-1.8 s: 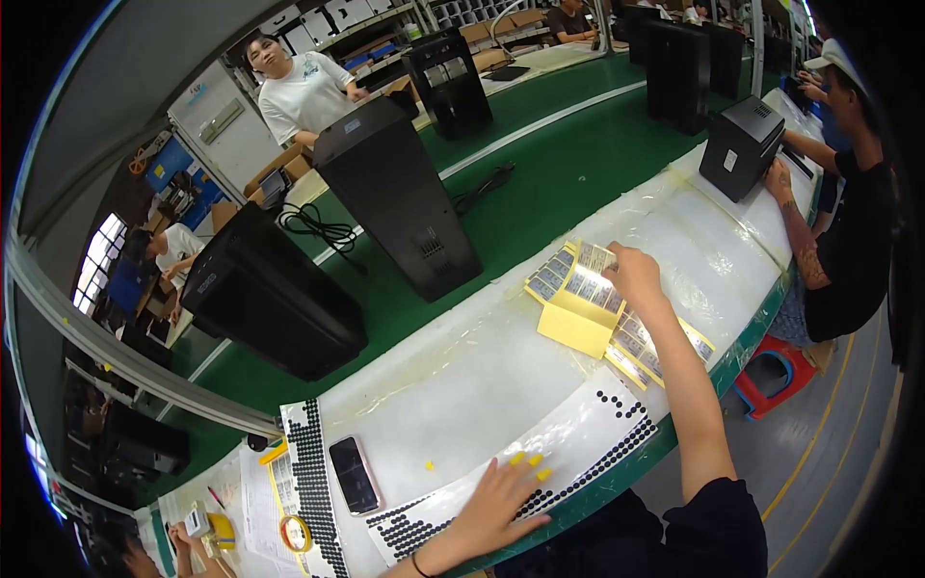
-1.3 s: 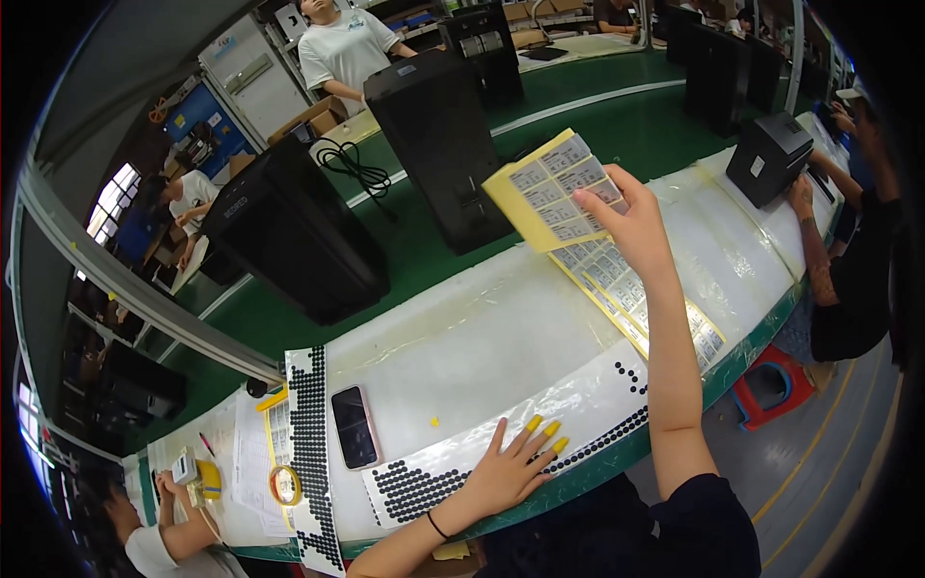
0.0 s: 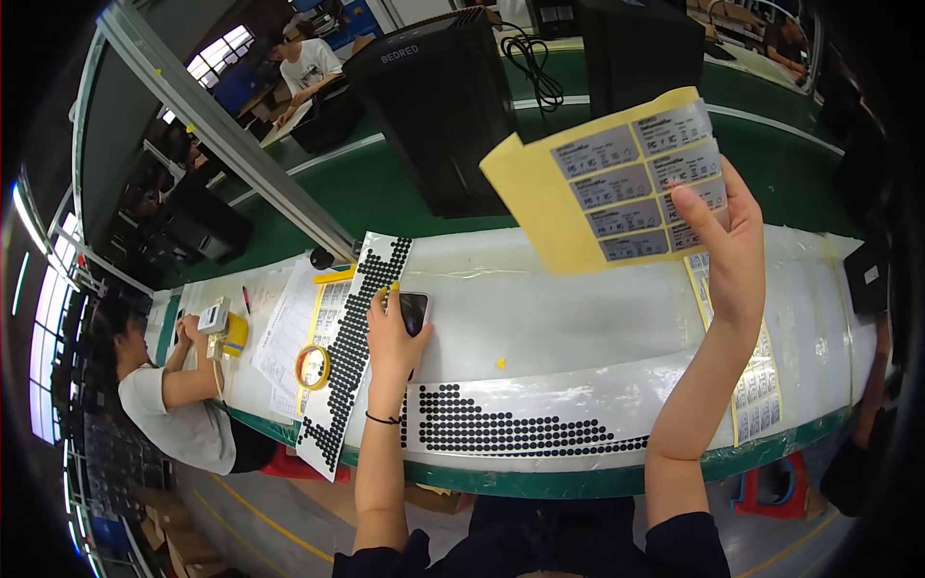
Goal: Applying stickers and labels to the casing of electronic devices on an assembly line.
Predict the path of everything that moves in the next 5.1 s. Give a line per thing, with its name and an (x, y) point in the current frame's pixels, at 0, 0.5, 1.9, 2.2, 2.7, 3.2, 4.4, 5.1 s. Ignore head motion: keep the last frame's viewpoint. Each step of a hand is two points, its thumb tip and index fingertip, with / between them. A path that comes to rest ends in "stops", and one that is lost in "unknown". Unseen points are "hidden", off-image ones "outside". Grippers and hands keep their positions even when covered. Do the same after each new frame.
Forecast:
yellow sheet of silver labels: (610, 185) (558, 314) (533, 279) (527, 273) (512, 263) (553, 314) (480, 339) (480, 339)
black BEDRED appliance with power cord: (441, 116) (441, 116) (441, 116) (441, 116) (441, 116) (441, 116) (441, 116) (570, 81)
silver product label: hidden hidden hidden hidden hidden hidden (716, 196) (726, 73)
smartphone in pink case: (410, 329) hidden (393, 340) stops
left hand: (427, 330)/(394, 290) (441, 312)/(457, 217) (506, 276)/(505, 258) (498, 277)/(496, 248) (480, 237)/(488, 217) (521, 263)/(539, 261) (470, 64)/(436, 61) (458, 59)/(452, 48)
right hand: (680, 188)/(677, 161) (603, 300)/(585, 273) (595, 258)/(609, 238) (605, 250)/(611, 247) (574, 267)/(599, 267) (565, 265)/(573, 253) (727, 197)/(742, 164) (749, 117)/(748, 94)

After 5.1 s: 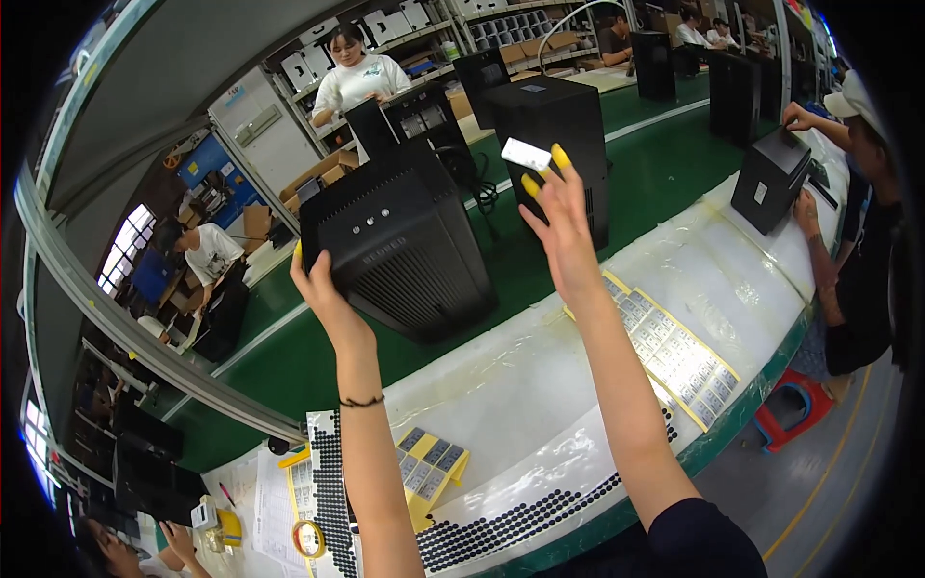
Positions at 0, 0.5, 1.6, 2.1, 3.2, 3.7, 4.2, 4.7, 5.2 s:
black BEDRED appliance with power cord: (400, 246) (477, 357) (492, 375) (471, 432) hidden hidden hidden hidden (464, 452)
silver product label: (526, 155) (541, 213) (453, 179) (570, 173) (480, 521) (491, 521) (487, 524) (491, 544) (462, 481)
left hand: (313, 260)/(308, 244) (415, 393)/(426, 369) (545, 526)/(349, 526) (490, 561)/(308, 518) unknown
right hand: (556, 186)/(555, 156) (569, 210)/(533, 212) (550, 189)/(499, 197) (614, 185)/(592, 71) (463, 518)/(422, 438) (473, 513)/(433, 448) (468, 516)/(434, 486) (476, 538)/(451, 522) (489, 258)/(460, 187)

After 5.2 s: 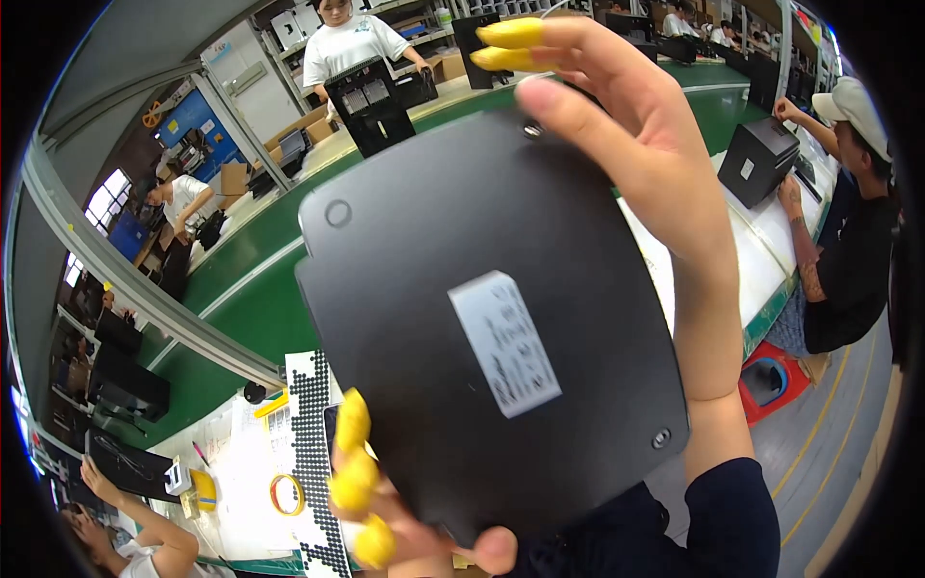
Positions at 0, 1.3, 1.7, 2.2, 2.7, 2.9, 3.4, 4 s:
black BEDRED appliance with power cord: (494, 325) (450, 221) stops
silver product label: (504, 344) (419, 133) stops
round black foot pad: hidden hidden hidden (528, 147) (527, 161) (523, 161) (526, 170) (531, 168)
round black foot pad: hidden hidden hidden hidden hidden hidden (352, 221) (373, 220)
left hand: (489, 521)/(312, 472) (532, 460)/(532, 444) (533, 459)/(535, 447) (532, 449)/(527, 442) (489, 444)/(477, 446) (450, 430)/(438, 434) (335, 231)/(318, 236) (358, 248)/(350, 246)
right hand: (539, 104)/(511, 52) (563, 437)/(550, 432) (559, 414)/(556, 406) (536, 159)/(543, 135) (534, 150)/(539, 132) (544, 151)/(557, 129) (542, 155)/(562, 139) (542, 158)/(563, 141)

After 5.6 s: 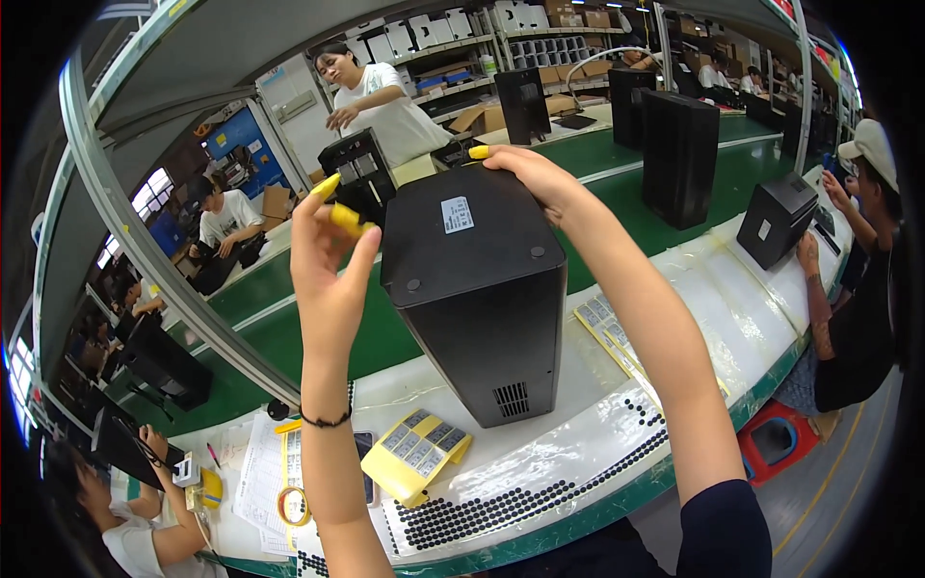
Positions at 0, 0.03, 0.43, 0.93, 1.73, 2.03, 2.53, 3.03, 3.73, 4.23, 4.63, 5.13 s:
black BEDRED appliance with power cord: (478, 292) (478, 292) (478, 292) (478, 292) (478, 292) (478, 292) (457, 280) (443, 219) (465, 217) (480, 211) (509, 283) (521, 301)
silver product label: (457, 215) (457, 215) (457, 215) (457, 215) (457, 215) (457, 215) (440, 219) (430, 194) (448, 147) (471, 172) (511, 293) (525, 318)
round black foot pad: (538, 251) (538, 251) (538, 251) (538, 251) (538, 251) (538, 251) (514, 260) (497, 250) (515, 232) (530, 218) (561, 289) (592, 373)
round black foot pad: (413, 285) (413, 285) (413, 285) (413, 285) (413, 285) (413, 285) (389, 293) (400, 271) (423, 251) (445, 234) hidden hidden
round black foot pad: hidden hidden hidden hidden hidden hidden hidden (469, 130) hidden hidden (545, 193) (564, 220)
round black foot pad: (363, 221) (363, 213) (399, 186) (401, 183) hidden hidden hidden (387, 150) hidden hidden (444, 222) (457, 247)
left hand: (370, 229)/(336, 191) (371, 219)/(339, 181) (397, 189)/(389, 157) (401, 180)/(391, 153) (378, 199)/(380, 164) (377, 206)/(377, 180) (533, 409)/(559, 391) (507, 314)/(528, 294) (569, 440)/(593, 423) (483, 335)/(466, 299) (511, 324)/(440, 268) (526, 348)/(455, 290)
right hand: (485, 161)/(474, 157) (484, 163)/(472, 157) (485, 164)/(474, 158) (481, 161)/(475, 161) (484, 161)/(475, 159) (493, 159)/(491, 159) (501, 318)/(540, 206) (484, 288)/(498, 205) (482, 188)/(492, 145) (528, 217)/(538, 170) (580, 198)/(569, 198) (536, 178)/(531, 176)

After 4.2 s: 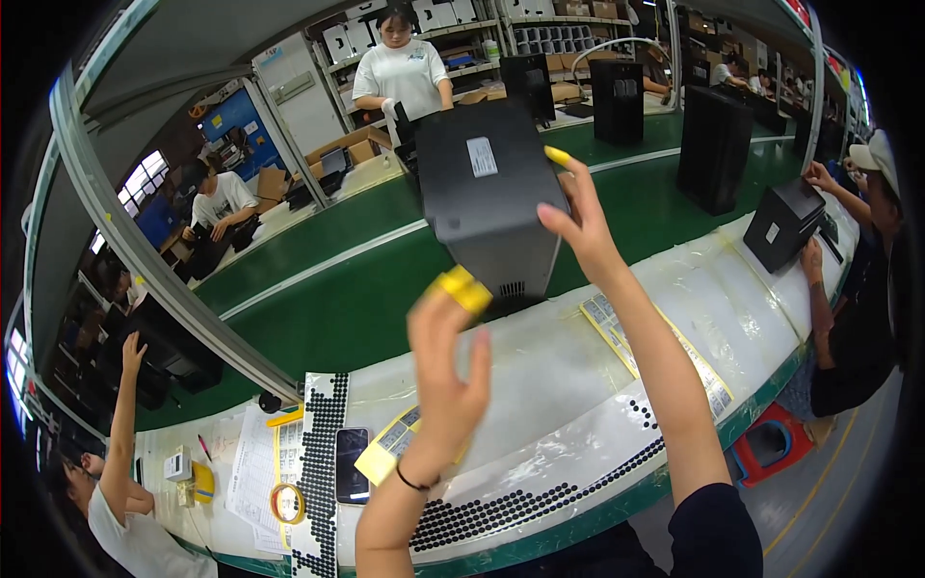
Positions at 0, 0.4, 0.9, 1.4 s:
black BEDRED appliance with power cord: (488, 199) (515, 277) (526, 297) (541, 308)
silver product label: (481, 156) (517, 289) (530, 316) (552, 343)
round black foot pad: (545, 210) (574, 288) (599, 379) (613, 393)
round black foot pad: hidden (557, 183) (577, 213) (603, 241)
round black foot pad: hidden (448, 209) (462, 237) hidden
left hand: (490, 335)/(474, 297) (521, 324)/(446, 262) (536, 350)/(462, 287) (553, 373)/(483, 313)
right hand: (541, 209)/(552, 157) (592, 189)/(578, 188) (545, 166)/(539, 164) (566, 137)/(552, 146)

